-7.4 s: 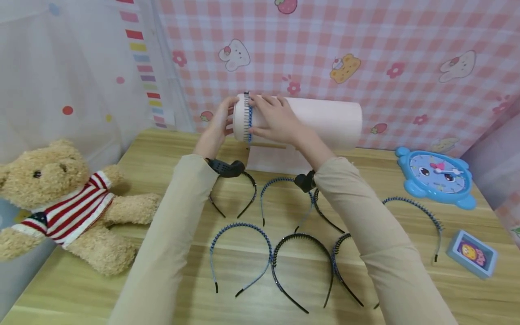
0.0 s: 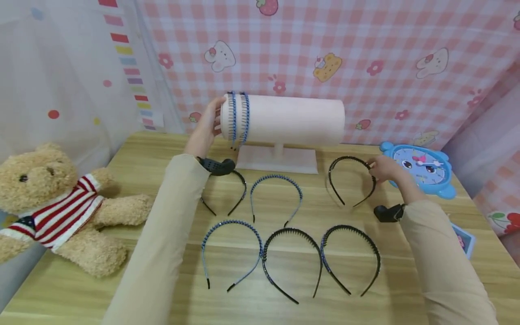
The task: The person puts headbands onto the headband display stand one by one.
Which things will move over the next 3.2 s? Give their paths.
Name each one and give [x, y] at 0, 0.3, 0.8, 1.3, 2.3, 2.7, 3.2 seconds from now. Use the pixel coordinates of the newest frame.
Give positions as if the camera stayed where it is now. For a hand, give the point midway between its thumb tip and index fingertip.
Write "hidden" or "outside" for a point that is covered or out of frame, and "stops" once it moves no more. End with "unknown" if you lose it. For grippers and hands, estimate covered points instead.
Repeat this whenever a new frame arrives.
black toothed headband: hidden [353, 164] [350, 130] [345, 122] [337, 122] [327, 121] [315, 120]

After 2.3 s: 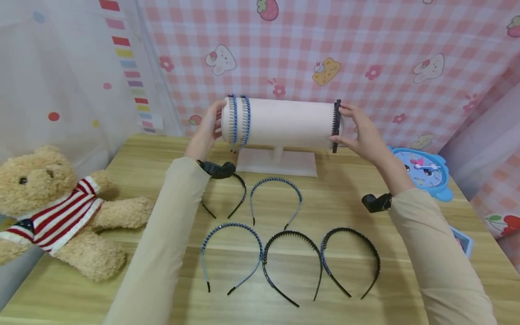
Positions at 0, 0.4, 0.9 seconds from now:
black toothed headband: [336, 125] [326, 124] [315, 124]
right hand: [332, 127] [324, 126] [312, 125]

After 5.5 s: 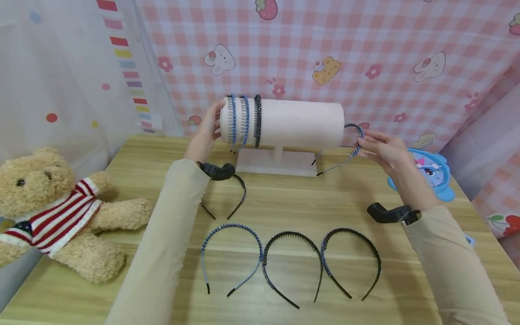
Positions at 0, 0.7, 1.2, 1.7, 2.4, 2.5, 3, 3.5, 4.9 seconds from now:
blue toothed headband: [345, 147] [339, 127] [338, 125] [311, 123] [278, 122] [276, 122] stops
black beaded headband: [223, 194] [223, 194] [223, 194] [223, 194] [223, 194] [223, 194] [223, 194] [223, 194] [323, 184]
right hand: [353, 135] [338, 123] [335, 121] [308, 125] [274, 117] [272, 116] [265, 124] [241, 178] [334, 170]

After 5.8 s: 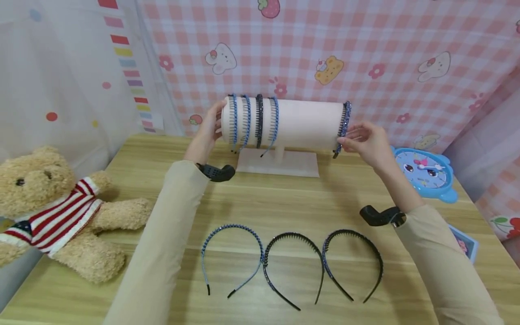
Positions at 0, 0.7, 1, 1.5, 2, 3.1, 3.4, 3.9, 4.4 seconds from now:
black beaded headband: [344, 128] [340, 128] [335, 125] [317, 124] [295, 123] [288, 123] stops
black beaded headband: [353, 262] [353, 262] [353, 262] [353, 262] [353, 262] [353, 262] [349, 249] [357, 207] [354, 145]
right hand: [337, 137] [336, 122] [330, 126] [312, 125] [291, 123] [341, 211] [349, 222] [362, 185] [360, 134]

